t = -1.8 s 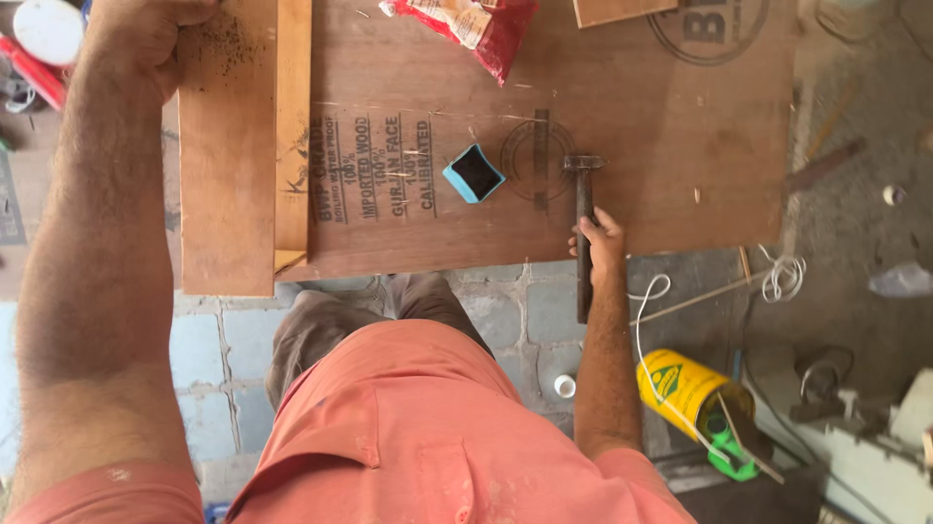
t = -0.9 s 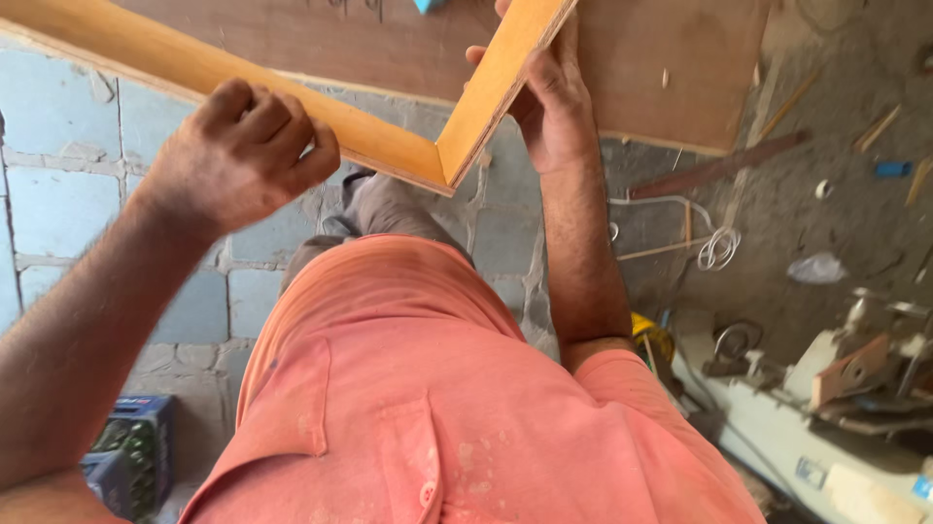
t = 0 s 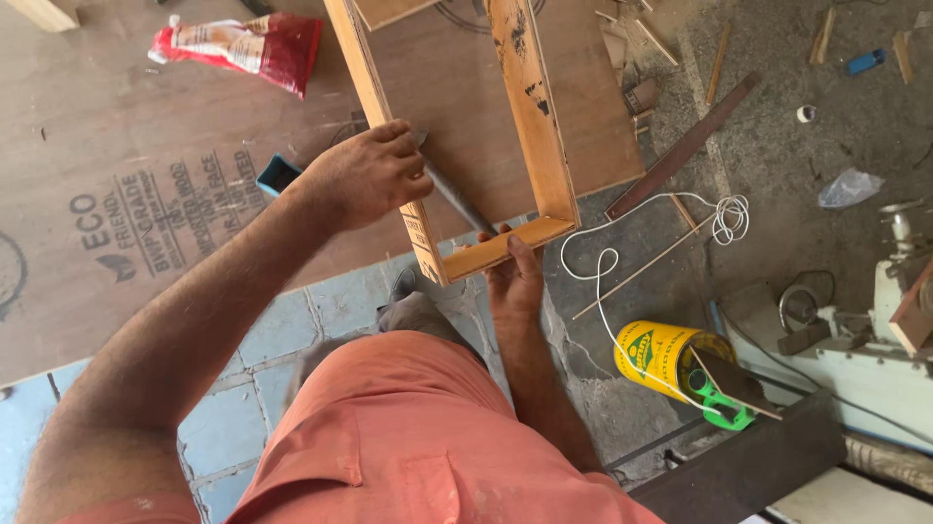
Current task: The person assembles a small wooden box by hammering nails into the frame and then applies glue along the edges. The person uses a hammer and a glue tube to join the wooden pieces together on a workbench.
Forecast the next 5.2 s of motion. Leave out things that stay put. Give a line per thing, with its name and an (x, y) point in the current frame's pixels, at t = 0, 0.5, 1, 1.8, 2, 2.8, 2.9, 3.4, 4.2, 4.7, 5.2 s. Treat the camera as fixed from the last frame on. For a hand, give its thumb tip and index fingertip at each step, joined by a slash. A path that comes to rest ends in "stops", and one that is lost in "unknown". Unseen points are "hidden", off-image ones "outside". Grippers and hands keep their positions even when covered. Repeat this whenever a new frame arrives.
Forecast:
rectangular wooden box frame: (455, 109) (476, 92) (477, 89) (481, 89) (477, 72) outside outside outside outside outside outside
left hand: (404, 189)/(411, 183) (416, 165)/(422, 159) (419, 161)/(420, 160) (419, 141)/(424, 136) (415, 121)/(427, 111) (204, 228)/(204, 207) (195, 253)/(193, 232) (198, 271)/(192, 252) (204, 276)/(198, 260) (214, 275)/(210, 254) (222, 268)/(216, 246)
right hand: (517, 243)/(527, 223) (511, 228)/(530, 213) (505, 229)/(534, 214) (519, 211)/(536, 202) (518, 198)/(538, 189) outside outside outside outside outside outside

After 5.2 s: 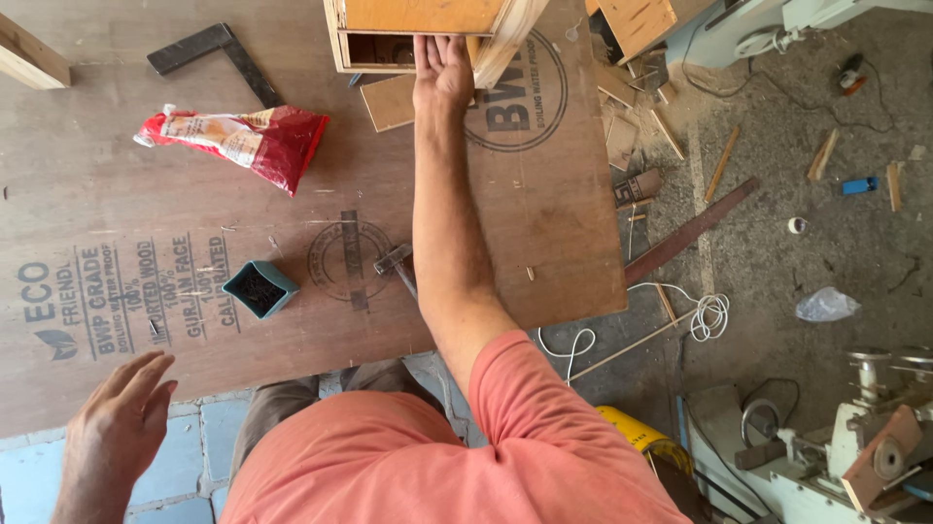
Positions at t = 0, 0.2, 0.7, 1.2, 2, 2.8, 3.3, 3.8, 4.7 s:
rectangular wooden box frame: (420, 15) (422, 19) (444, 16) (446, 23) (435, 27) (415, 55) (440, 186) (319, 350) (11, 401)
thin brown plywood panel: hidden hidden hidden hidden hidden (406, 48) (436, 196) (319, 353) (44, 376)
left hand: (172, 383)/(166, 357) (187, 349)/(182, 323) (407, 68)/(424, 25) (445, 64)/(449, 18) (432, 55)/(431, 29) (436, 170)/(445, 152) (476, 357)/(472, 351) outside (85, 481)/(97, 457)
right hand: (467, 38)/(452, 22) (481, 40)/(456, 20) (501, 42)/(463, 8) (501, 52)/(464, 15) (494, 54)/(456, 25) (493, 173)/(477, 136) (411, 302)/(399, 286) (458, 479)/(419, 465) outside/(32, 433)

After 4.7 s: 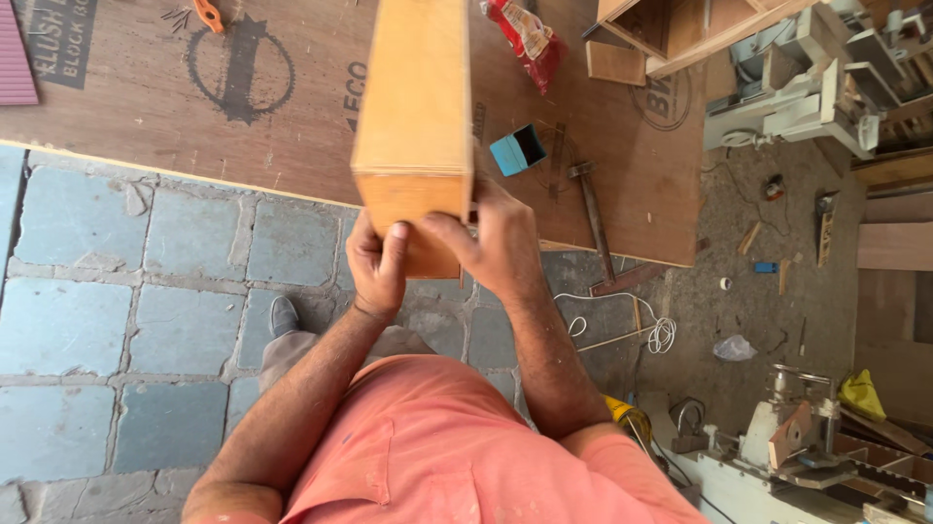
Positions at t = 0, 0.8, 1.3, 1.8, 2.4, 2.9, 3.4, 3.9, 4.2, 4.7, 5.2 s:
rectangular wooden box frame: (415, 124) (364, 84) (341, 87) (336, 85) (332, 65) (337, 73) (294, 76) (313, 70) stops
thin brown plywood panel: (469, 116) (372, 74) (351, 89) (340, 91) (363, 94) (666, 206) (626, 199) (628, 168) stops
red and white glue pouch: (528, 39) (528, 39) (528, 39) (528, 39) (528, 39) (528, 39) (528, 39) (495, 51) (523, 41) (480, 94) (432, 109)
left hand: (397, 228)/(399, 215) (360, 205)/(370, 197) (243, 175)/(242, 177) (285, 157)/(265, 127) (300, 144)/(293, 146) (264, 118)/(245, 94) (194, 166)/(182, 149) (181, 102)/(164, 70) (296, 105)/(285, 66) (492, 140)/(484, 102) (433, 138)/(435, 122)
right hand: (426, 217)/(466, 154) (347, 197)/(330, 142) (381, 166)/(405, 126) (397, 128)/(418, 120) (424, 139)/(440, 120) (657, 282)/(672, 276) (616, 259)/(627, 253) (486, 108)/(526, 41) (522, 69)/(527, 56) (466, 163)/(465, 146) (421, 167)/(419, 149)

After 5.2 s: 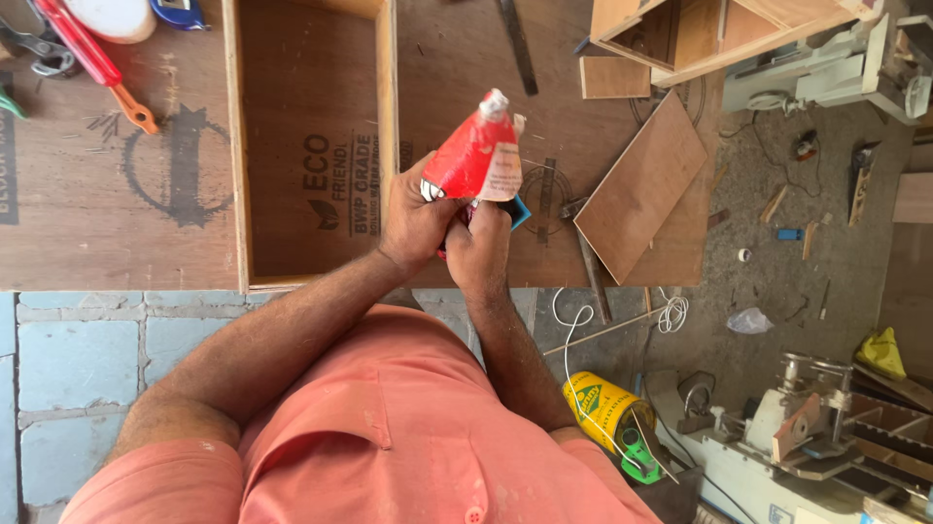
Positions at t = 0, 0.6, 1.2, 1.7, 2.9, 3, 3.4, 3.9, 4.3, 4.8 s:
red and white glue pouch: (475, 163) (499, 198) (511, 179) (441, 182) outside outside outside outside outside outside
left hand: (473, 187)/(474, 169) (469, 207)/(475, 210) (421, 200)/(406, 142) (435, 152)/(453, 152) (327, 162)/(299, 113) stops
right hand: (457, 211)/(454, 191) (466, 204)/(486, 139) (496, 155)/(501, 144) (453, 195)/(483, 109) outside outside outside outside outside (433, 1)/outside

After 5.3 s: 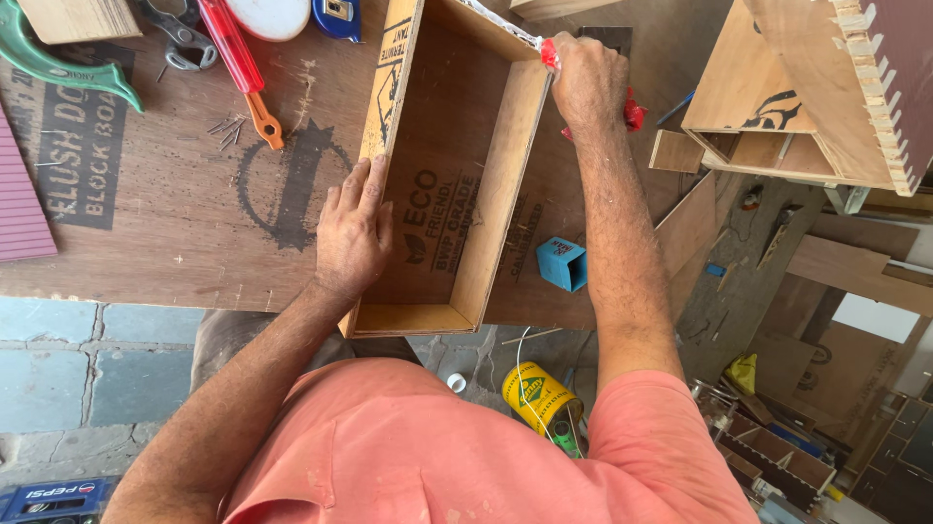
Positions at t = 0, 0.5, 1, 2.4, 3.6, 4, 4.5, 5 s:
red and white glue pouch: (583, 83) (577, 85) (569, 81) (510, 38) (473, 57) (473, 125) (454, 214) (437, 288)
left hand: (384, 208)/(377, 155) (383, 210)/(377, 157) (383, 211)/(376, 158) (385, 210)/(377, 156) (390, 210)/(374, 159) (312, 243)/(302, 208) (250, 293)/(238, 264) (197, 369)/(173, 347)
right hand: (562, 55)/(563, 53) (555, 51)/(553, 53) (550, 51)/(550, 48) (489, 1)/outside (447, 28)/(439, 8) (448, 96)/(442, 83) (433, 198)/(422, 184) (413, 277)/(404, 269)

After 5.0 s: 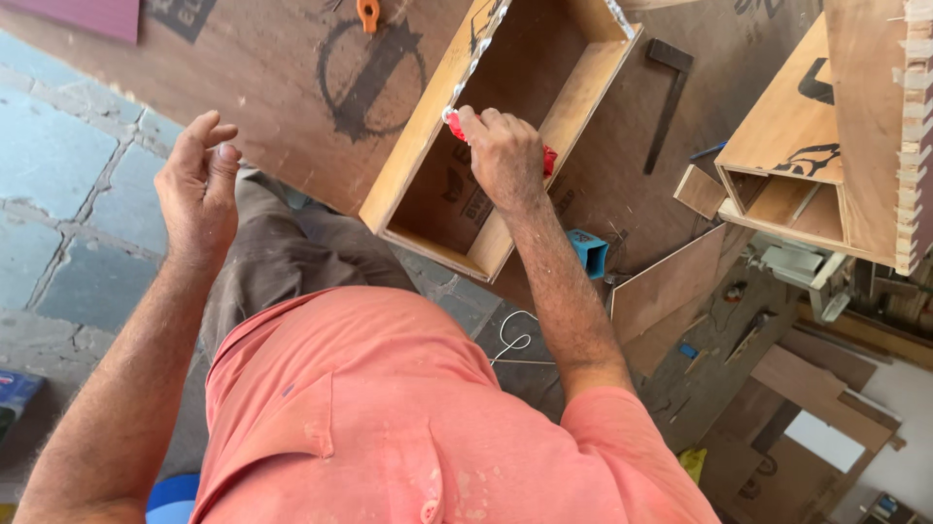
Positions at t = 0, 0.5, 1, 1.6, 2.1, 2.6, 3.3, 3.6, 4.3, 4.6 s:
red and white glue pouch: (496, 143) (477, 187) (476, 201) (488, 213) (484, 214) (525, 250) (563, 274) (568, 274) (533, 260) (511, 246)
left hand: (232, 145)/(214, 114) (226, 247)/(205, 222) (237, 270)/(218, 244) (248, 260)/(233, 231) (253, 259)/(240, 230) (256, 252)/(246, 224) (266, 249)/(261, 223) (268, 247)/(265, 221) (263, 250)/(257, 224) (259, 252)/(251, 224)
right hand: (475, 124)/(469, 111) (452, 174)/(442, 161) (446, 196)/(438, 184) (449, 216)/(440, 202) (448, 204)/(446, 205) (496, 238)/(493, 236) (544, 258)/(540, 255) (548, 256)/(546, 256) (509, 237)/(509, 237) (483, 223)/(485, 223)

